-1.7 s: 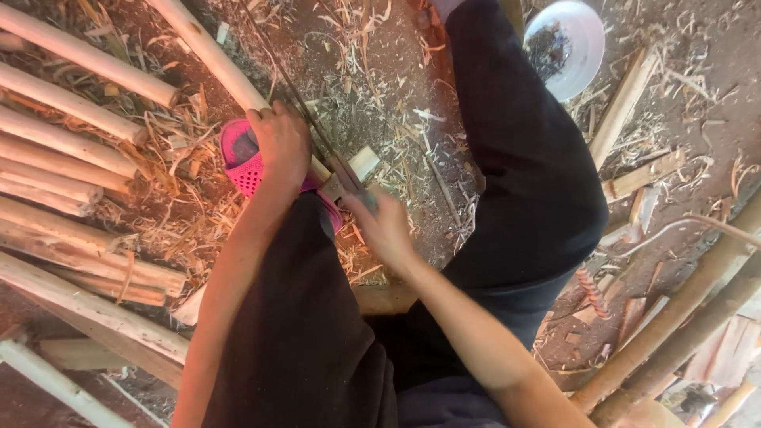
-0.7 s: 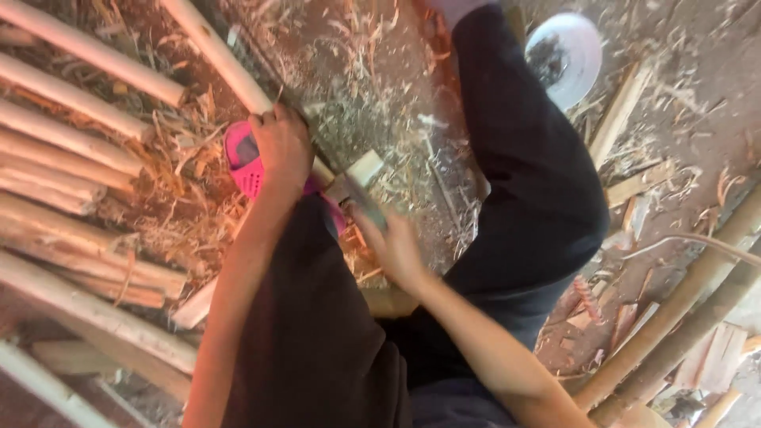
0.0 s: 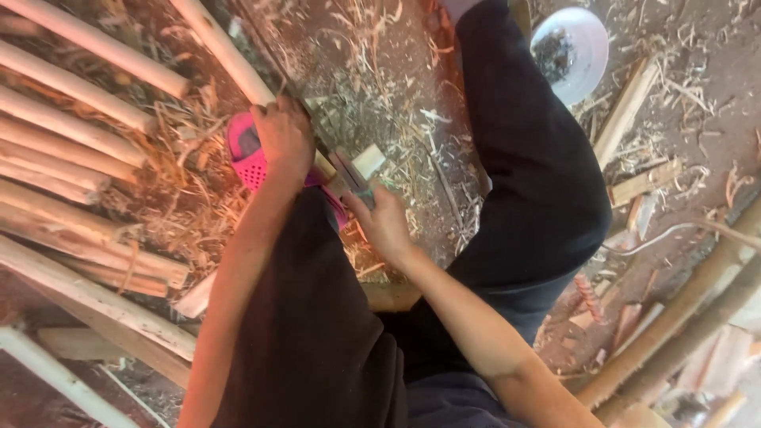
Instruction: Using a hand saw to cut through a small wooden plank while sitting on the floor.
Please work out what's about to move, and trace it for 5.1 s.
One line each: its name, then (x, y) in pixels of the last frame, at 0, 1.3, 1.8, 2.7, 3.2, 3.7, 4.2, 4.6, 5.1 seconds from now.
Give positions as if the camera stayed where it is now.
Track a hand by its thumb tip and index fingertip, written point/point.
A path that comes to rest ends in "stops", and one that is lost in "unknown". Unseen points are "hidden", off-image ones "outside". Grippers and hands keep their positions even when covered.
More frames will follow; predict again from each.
hand saw with green-tied handle: (309, 125) (304, 120) (308, 124) (330, 152) (327, 160) (327, 147) (311, 133) (319, 145) (313, 143)
right hand: (343, 203)/(361, 213) (342, 199)/(352, 198) (344, 204)/(358, 213) (361, 235)/(380, 248) (355, 234)/(371, 241) (359, 223)/(378, 237) (342, 210)/(358, 221) (349, 221)/(358, 221) (348, 221)/(361, 227)

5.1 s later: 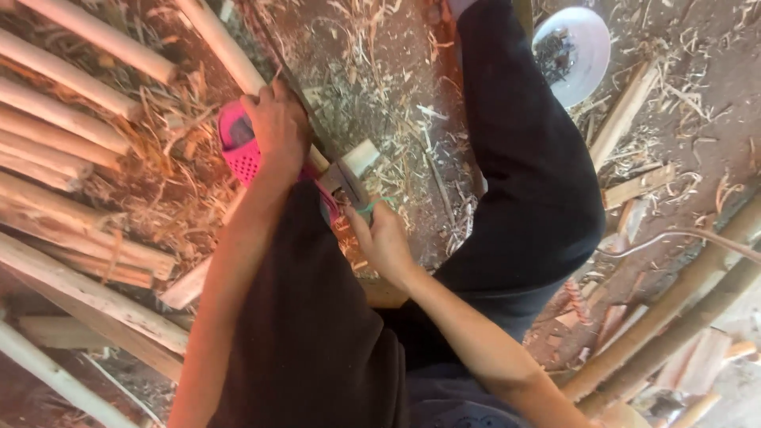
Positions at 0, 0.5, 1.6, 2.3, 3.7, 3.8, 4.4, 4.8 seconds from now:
hand saw with green-tied handle: (313, 131) (318, 125) (332, 146) (329, 143) (313, 117) (325, 135) (324, 137) (313, 110)
right hand: (347, 212)/(360, 219) (360, 204)/(366, 211) (368, 233)/(389, 245) (364, 230)/(387, 240) (336, 195)/(355, 197) (349, 218)/(367, 223) (361, 219)/(365, 212) (345, 191)/(356, 200)

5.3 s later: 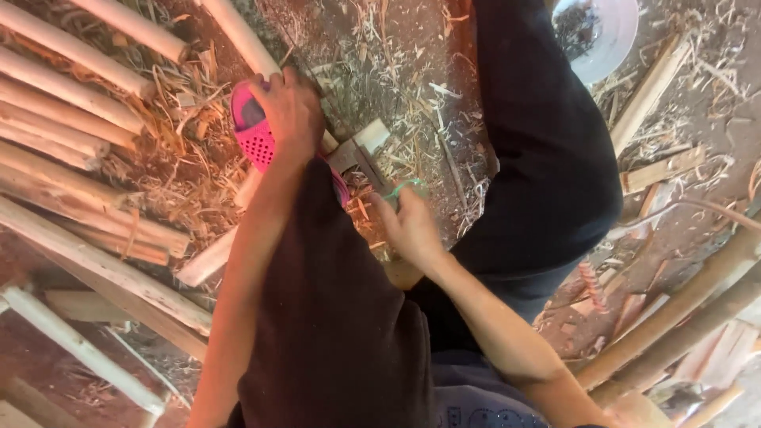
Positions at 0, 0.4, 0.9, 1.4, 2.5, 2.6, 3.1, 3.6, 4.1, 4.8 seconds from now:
hand saw with green-tied handle: (337, 122) (332, 112) (326, 110) (324, 101) (335, 120) (330, 111) (336, 117) (334, 123) (337, 122) (326, 112)
left hand: (301, 95)/(299, 87) (293, 94)/(295, 83) (291, 94)/(292, 94) (294, 94)/(296, 97) (289, 87)/(303, 94) (290, 85)/(303, 93) (283, 80)/(297, 84) (280, 83)/(289, 83) (286, 84)/(286, 85) (291, 73)/(287, 69)
right hand: (373, 197)/(382, 212) (370, 190)/(385, 205) (366, 186)/(374, 201) (365, 182)/(378, 200) (368, 211)/(383, 217) (368, 202)/(381, 210) (372, 209)/(387, 213) (384, 215)/(396, 227) (378, 218)/(402, 236) (361, 194)/(384, 206)

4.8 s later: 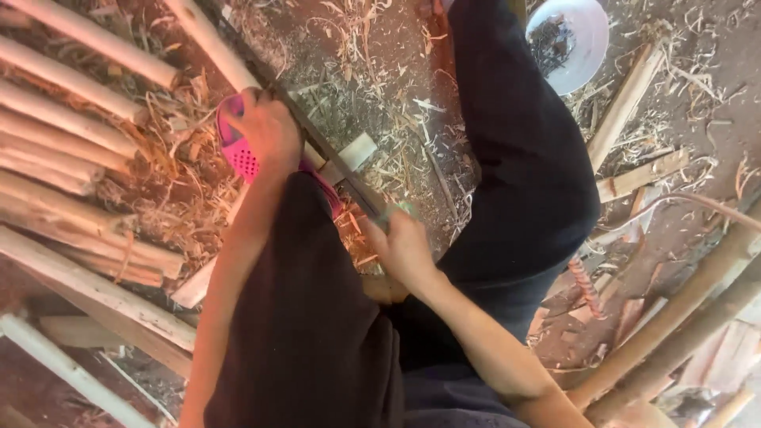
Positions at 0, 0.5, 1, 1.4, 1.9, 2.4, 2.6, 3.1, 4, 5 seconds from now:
hand saw with green-tied handle: (316, 139) (314, 134) (299, 113) (310, 126) (303, 115) (311, 125) (299, 110) (310, 112) (334, 156) (326, 133)
left hand: (285, 104)/(281, 100) (285, 106)/(288, 110) (291, 111)/(296, 112) (277, 125)/(284, 125) (298, 116)/(305, 119) (290, 121)/(298, 123) (290, 120)/(297, 120) (294, 118)/(299, 120) (282, 116)/(288, 119) (279, 110)/(287, 109)
right hand: (351, 215)/(375, 226) (352, 212)/(375, 226) (343, 195)/(355, 206) (342, 202)/(355, 204) (329, 198)/(346, 204) (343, 200)/(357, 207) (329, 192)/(347, 200) (339, 197)/(357, 206) (371, 234)/(391, 246) (364, 212)/(373, 227)

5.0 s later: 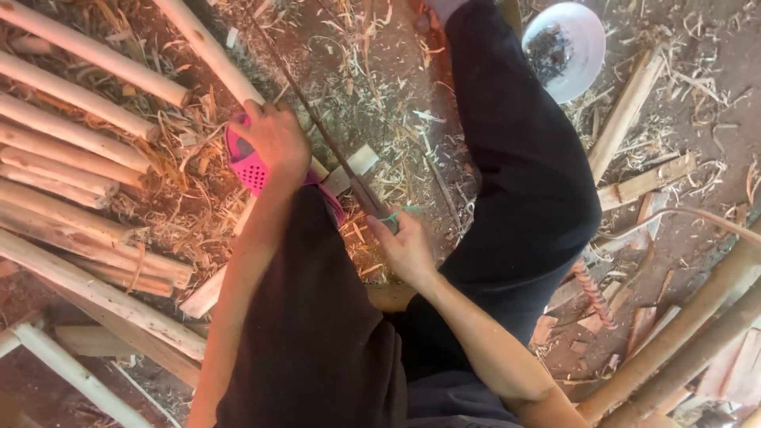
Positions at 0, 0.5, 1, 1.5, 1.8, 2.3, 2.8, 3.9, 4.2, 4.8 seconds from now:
hand saw with green-tied handle: (328, 141) (324, 146) (332, 158) (333, 160) (316, 134) (323, 154) (333, 167) (307, 125) (316, 128) (327, 153)
left hand: (282, 118)/(289, 117) (288, 129)/(294, 129) (286, 125)/(297, 127) (290, 119)/(294, 127) (285, 126)/(291, 126) (286, 115)/(291, 119) (283, 118)/(292, 118) (297, 117)/(305, 122) (306, 125)/(300, 127) (299, 116)/(300, 117)
right hand: (366, 220)/(374, 234) (362, 228)/(378, 237) (366, 243)/(385, 254) (367, 239)/(375, 242) (348, 216)/(365, 227) (356, 231)/(371, 239) (367, 244)/(379, 246) (335, 197)/(343, 205) (348, 215)/(357, 220) (353, 235)/(366, 234)

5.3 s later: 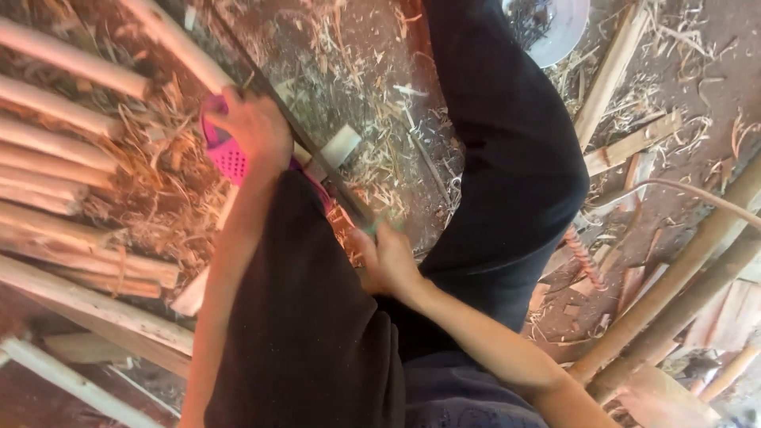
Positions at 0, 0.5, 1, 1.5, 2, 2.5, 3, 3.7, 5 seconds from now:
hand saw with green-tied handle: (309, 145) (311, 145) (309, 134) (280, 125) (315, 127) (296, 137) (304, 143) stops
left hand: (264, 110)/(270, 111) (263, 103)/(265, 106) (250, 94)/(260, 95) (253, 106)/(260, 104) (250, 114)/(254, 110) (259, 123)/(267, 119) (259, 121)/(269, 122) (261, 124)/(268, 124) (275, 127)/(281, 126)
right hand: (350, 232)/(366, 239) (357, 224)/(373, 231) (348, 213)/(369, 227) (324, 187)/(344, 195) (363, 198)/(374, 216) (347, 211)/(364, 221) (352, 222)/(372, 233) (352, 218)/(371, 229) (346, 215)/(363, 225)

